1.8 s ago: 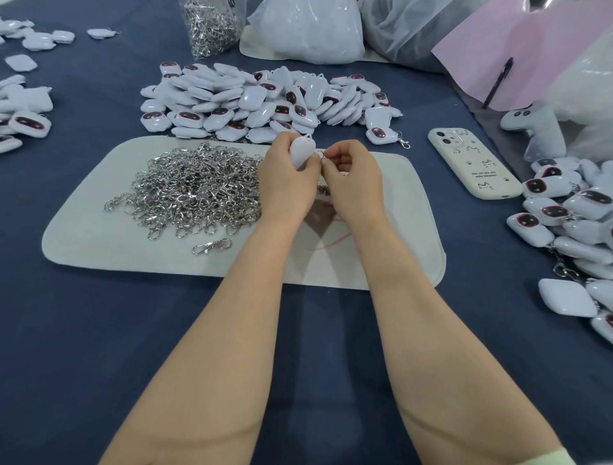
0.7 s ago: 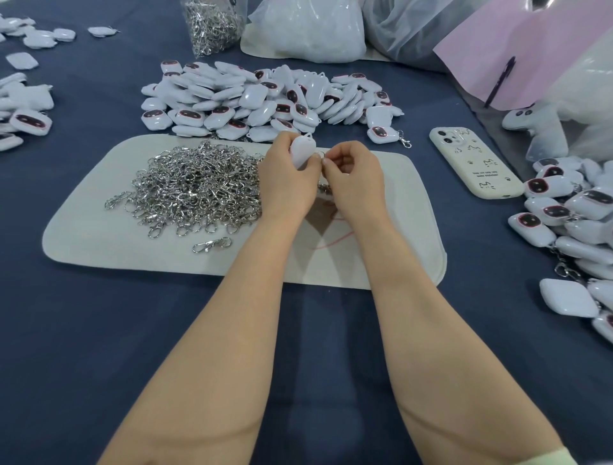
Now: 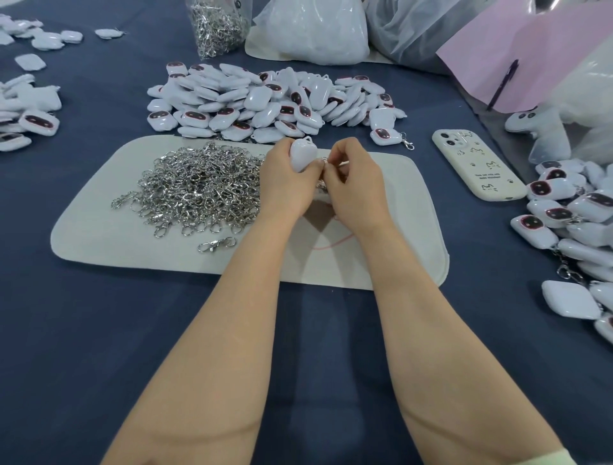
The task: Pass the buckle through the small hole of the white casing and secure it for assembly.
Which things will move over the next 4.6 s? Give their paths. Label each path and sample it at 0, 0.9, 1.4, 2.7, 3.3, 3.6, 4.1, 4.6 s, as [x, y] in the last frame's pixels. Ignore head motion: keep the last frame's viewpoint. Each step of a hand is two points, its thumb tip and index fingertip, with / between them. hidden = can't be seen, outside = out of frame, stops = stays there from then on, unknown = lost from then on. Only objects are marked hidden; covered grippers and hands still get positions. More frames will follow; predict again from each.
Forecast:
white casing with dark red window: [303, 154] [319, 147] [313, 177] [307, 163] [309, 161] [314, 160] [314, 152] [312, 156]
silver metal buckle with ring: [324, 163] [337, 162] [339, 166] [326, 173] [324, 171] [329, 150] [329, 163] [326, 148]
left hand: [322, 159]/[309, 150] [312, 137]/[324, 143] [325, 169]/[311, 170] [315, 162]/[317, 149] [307, 161]/[310, 162] [313, 157]/[310, 158] [317, 148]/[320, 138] [308, 150]/[306, 156]
right hand: [331, 167]/[331, 162] [345, 157]/[343, 155] [348, 160]/[346, 158] [337, 169]/[331, 165] [326, 159]/[322, 151] [334, 145]/[328, 144] [337, 160]/[330, 165] [330, 153]/[324, 146]

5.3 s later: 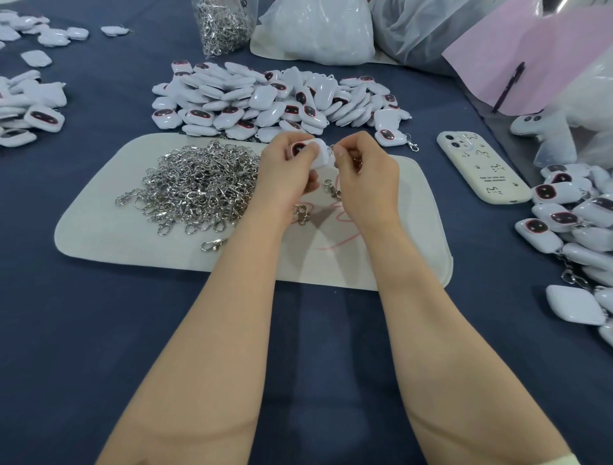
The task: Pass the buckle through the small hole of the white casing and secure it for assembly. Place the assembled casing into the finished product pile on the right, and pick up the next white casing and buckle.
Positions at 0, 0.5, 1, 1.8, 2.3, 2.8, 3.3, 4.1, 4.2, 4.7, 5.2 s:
white casing with dark red window: [310, 152] [320, 145] [312, 159] [321, 154] [313, 149] [320, 154] [330, 162] [551, 166] [601, 174] outside hidden
silver metal buckle with ring: [333, 151] [336, 155] [327, 158] [338, 151] [336, 154] [337, 175] [336, 186] hidden hidden hidden hidden
left hand: [312, 147]/[313, 140] [324, 140]/[329, 129] [312, 153]/[314, 159] [319, 146]/[320, 150] [313, 143]/[315, 135] [325, 153]/[332, 140] [314, 147]/[334, 134] [548, 167]/[540, 148] [602, 176]/[593, 162] outside [400, 133]/[410, 127]
right hand: [340, 148]/[335, 153] [344, 155]/[337, 159] [331, 153]/[327, 151] [343, 145]/[338, 140] [339, 149]/[337, 154] [338, 163]/[336, 168] [340, 149]/[334, 148] [551, 178]/[555, 184] [603, 188]/[612, 191] outside [414, 138]/[415, 125]

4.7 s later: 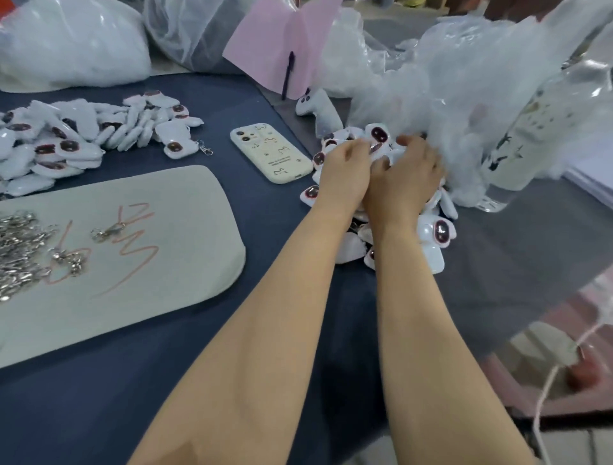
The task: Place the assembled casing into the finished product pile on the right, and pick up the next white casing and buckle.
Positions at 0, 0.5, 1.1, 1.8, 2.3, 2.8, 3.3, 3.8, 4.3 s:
white casing with dark red window: hidden hidden hidden [53, 167] [13, 189] [42, 194] [55, 202] [54, 202] [45, 199]
silver metal buckle with ring: [108, 232] [108, 232] [108, 232] [108, 232] [92, 230] [87, 209] [91, 198] [77, 196] [56, 197]
left hand: [364, 146]/[379, 154] [150, 148]/[159, 139] [26, 159]/[38, 153] [71, 175]/[70, 171] [7, 186]/[11, 183] [49, 195]/[33, 175] [57, 190]/[54, 173] [77, 185]/[83, 189] [61, 185]/[66, 187]
right hand: [390, 156]/[403, 135] [169, 149]/[170, 135] [80, 161]/[70, 137] [67, 187]/[54, 146] [91, 230]/[93, 217] [93, 188]/[92, 189] [99, 175]/[86, 174] [92, 182]/[77, 177] [75, 187]/[71, 180]

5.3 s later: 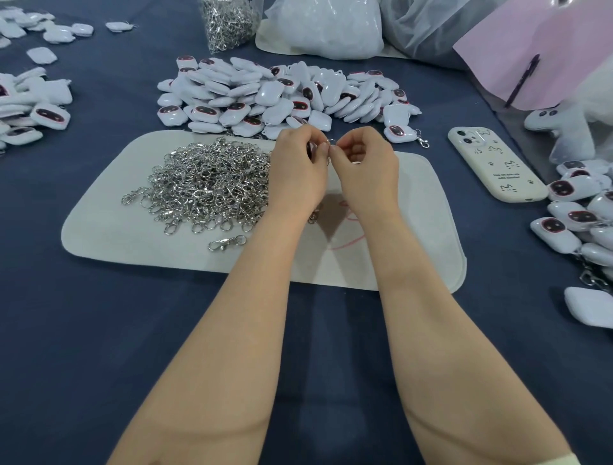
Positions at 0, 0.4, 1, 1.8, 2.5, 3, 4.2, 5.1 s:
silver metal buckle with ring: [330, 147] [331, 148] [336, 143] [329, 148] [332, 150] [333, 150] [327, 150] [325, 160]
right hand: [333, 149]/[339, 146] [333, 152]/[336, 149] [340, 148]/[346, 147] [334, 147]/[333, 145] [337, 142]/[337, 146] [339, 141]/[338, 146] [331, 152]/[333, 148] [333, 159]/[328, 156]

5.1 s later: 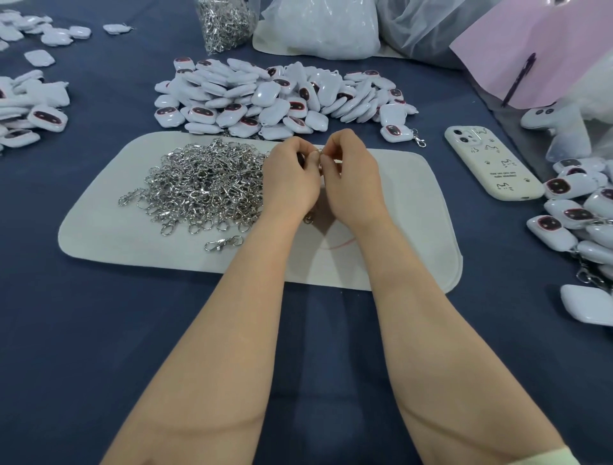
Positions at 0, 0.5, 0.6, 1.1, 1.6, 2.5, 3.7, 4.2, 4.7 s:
white casing with dark red window: [304, 159] [305, 154] [299, 153] [304, 153] [306, 153] [305, 153] [308, 142] [314, 145] [311, 128]
silver metal buckle with ring: [321, 160] [332, 161] [328, 161] [327, 165] [327, 165] [320, 142] [334, 138] [345, 141] [340, 153]
left hand: [310, 149]/[313, 151] [314, 147]/[304, 128] [311, 149]/[302, 131] [315, 150]/[308, 142] [317, 152]/[310, 140] [302, 144]/[308, 142] [301, 134]/[303, 142] [303, 136]/[307, 143] [317, 120]/[320, 113]
right hand: [329, 159]/[325, 156] [342, 158]/[340, 153] [340, 159]/[337, 154] [337, 159]/[334, 155] [336, 159]/[332, 155] [324, 148]/[318, 142] [325, 139]/[326, 129] [339, 135]/[335, 132] [338, 144]/[331, 149]

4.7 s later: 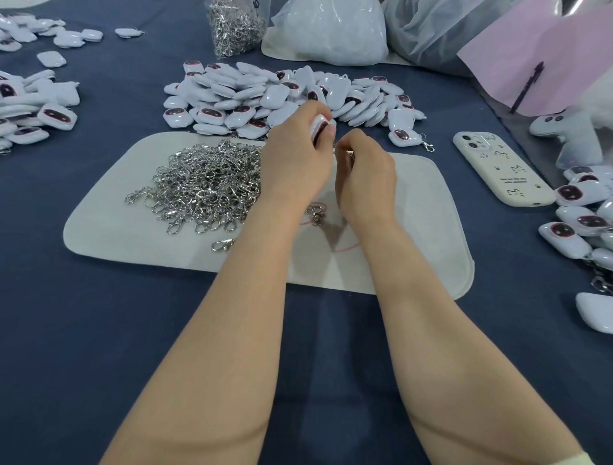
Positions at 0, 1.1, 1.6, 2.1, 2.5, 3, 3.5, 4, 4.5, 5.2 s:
white casing with dark red window: [321, 129] [320, 142] [314, 131] [327, 125] [312, 134] [312, 131] [312, 129] [316, 132] [422, 126] hidden
silver metal buckle with ring: [349, 155] [335, 152] [338, 142] [340, 152] [337, 166] [342, 164] [330, 151] [322, 167] [425, 172] hidden
left hand: [327, 121]/[330, 114] [309, 133]/[312, 137] [311, 124]/[306, 114] [334, 123]/[334, 109] [303, 125]/[308, 132] [303, 123]/[306, 122] [311, 120]/[313, 115] [310, 120]/[315, 118] [424, 119]/[405, 117] [605, 188]/outside
right hand: [347, 146]/[340, 151] [341, 139]/[339, 136] [347, 142]/[340, 142] [347, 146]/[337, 144] [330, 139]/[325, 138] [330, 134]/[328, 148] [333, 134]/[326, 157] [358, 126]/[342, 140] [434, 130]/[434, 132] outside

